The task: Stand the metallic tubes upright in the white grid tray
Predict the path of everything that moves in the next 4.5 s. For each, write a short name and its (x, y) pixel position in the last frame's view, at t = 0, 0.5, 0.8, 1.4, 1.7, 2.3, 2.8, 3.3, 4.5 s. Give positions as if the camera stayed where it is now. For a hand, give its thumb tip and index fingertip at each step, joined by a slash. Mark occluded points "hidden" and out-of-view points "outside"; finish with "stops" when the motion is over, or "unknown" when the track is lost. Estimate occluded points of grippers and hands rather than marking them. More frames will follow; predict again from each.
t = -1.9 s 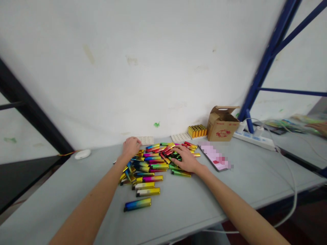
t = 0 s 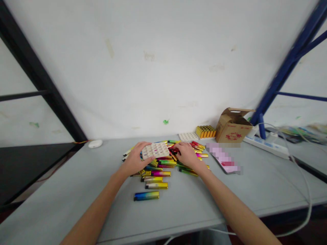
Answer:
white grid tray: (155, 150) (164, 161) stops
red and gold metallic tube: (174, 150) (182, 139) (183, 141) (186, 144) (188, 144) (188, 143) (187, 144) (188, 145) (184, 147)
left hand: (154, 156)/(152, 145) (161, 171)/(162, 153) (162, 171)/(163, 152) (163, 171)/(163, 152) (163, 171)/(163, 153) (163, 170)/(162, 151) (163, 169)/(163, 151) (163, 170)/(164, 151) (163, 169)/(165, 154)
right hand: (179, 152)/(173, 150) (183, 140)/(181, 138) (183, 139)/(182, 139) (187, 135)/(185, 145) (189, 137)/(190, 147) (190, 137)/(188, 144) (189, 138)/(187, 145) (187, 140)/(188, 146) (183, 143)/(183, 148)

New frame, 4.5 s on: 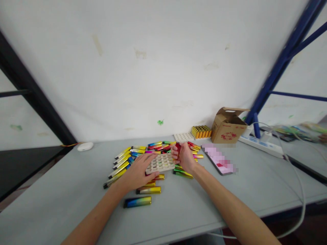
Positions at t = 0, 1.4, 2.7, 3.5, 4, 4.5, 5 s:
red and gold metallic tube: (178, 148) (181, 146) (171, 148) (169, 149) stops
red and gold metallic tube: hidden hidden hidden hidden hidden (175, 147) (178, 138)
right hand: (177, 145)/(177, 149) (184, 143)/(180, 144) (170, 150)/(168, 144) (168, 152)/(167, 150) (178, 145)/(174, 142) (173, 150)/(169, 143) (178, 138)/(176, 139)

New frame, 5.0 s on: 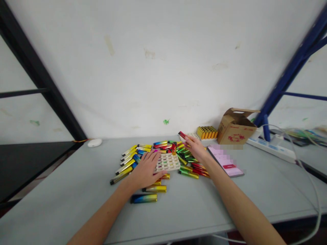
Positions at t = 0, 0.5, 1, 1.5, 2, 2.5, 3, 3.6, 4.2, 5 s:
red and gold metallic tube: (184, 137) (190, 139) (189, 140) (190, 143) (190, 144) (188, 144) (188, 143) (187, 144) (179, 147) (175, 150)
right hand: (184, 138)/(182, 138) (189, 142)/(187, 136) (187, 135)/(186, 138) (193, 135)/(190, 143) (190, 137)/(191, 145) (187, 140)/(187, 145) (187, 140)/(187, 145) (187, 140)/(184, 142) (178, 147)/(175, 144) (175, 150)/(172, 145)

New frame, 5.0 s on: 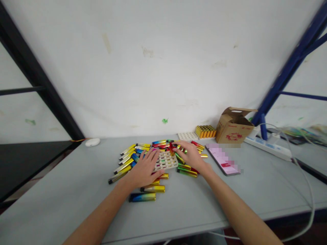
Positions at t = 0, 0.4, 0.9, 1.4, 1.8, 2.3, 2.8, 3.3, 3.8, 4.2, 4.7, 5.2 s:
green and gold metallic tube: hidden hidden hidden (180, 154) (180, 151) (184, 140) (186, 142) (188, 141) (190, 142) (191, 142) (192, 142) (187, 144)
right hand: (174, 149)/(171, 144) (174, 149)/(173, 139) (180, 142)/(176, 140) (176, 157)/(177, 155) (176, 151)/(176, 154) (185, 136)/(183, 138) (184, 137)/(185, 140) (185, 136)/(185, 138) (193, 133)/(191, 143) (193, 135)/(193, 144) (192, 134)/(193, 144) (189, 135)/(188, 143)

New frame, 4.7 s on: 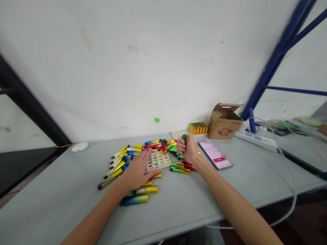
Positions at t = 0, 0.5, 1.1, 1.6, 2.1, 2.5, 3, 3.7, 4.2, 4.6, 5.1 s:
green and gold metallic tube: (184, 140) (179, 143) (181, 141) (180, 142) (181, 139) (169, 150) (168, 152) stops
right hand: (183, 132)/(185, 142) (181, 133)/(179, 141) (180, 135)/(182, 143) (179, 136)/(181, 144) (179, 133)/(178, 136) (170, 152)/(167, 147) (168, 153)/(167, 147) (183, 133)/(185, 123) (181, 141)/(187, 119) (182, 143)/(190, 119) (177, 144)/(182, 120)

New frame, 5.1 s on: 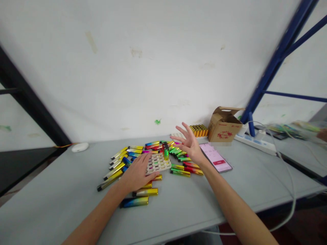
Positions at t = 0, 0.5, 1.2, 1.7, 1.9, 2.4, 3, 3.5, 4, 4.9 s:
right hand: (178, 146)/(182, 122) (179, 143)/(180, 122) (183, 145)/(176, 138) (177, 153)/(174, 151) (177, 153)/(175, 153) (176, 149)/(172, 144) (170, 150)/(166, 147) (170, 150)/(167, 147) (178, 133)/(176, 135) (175, 135)/(173, 138)

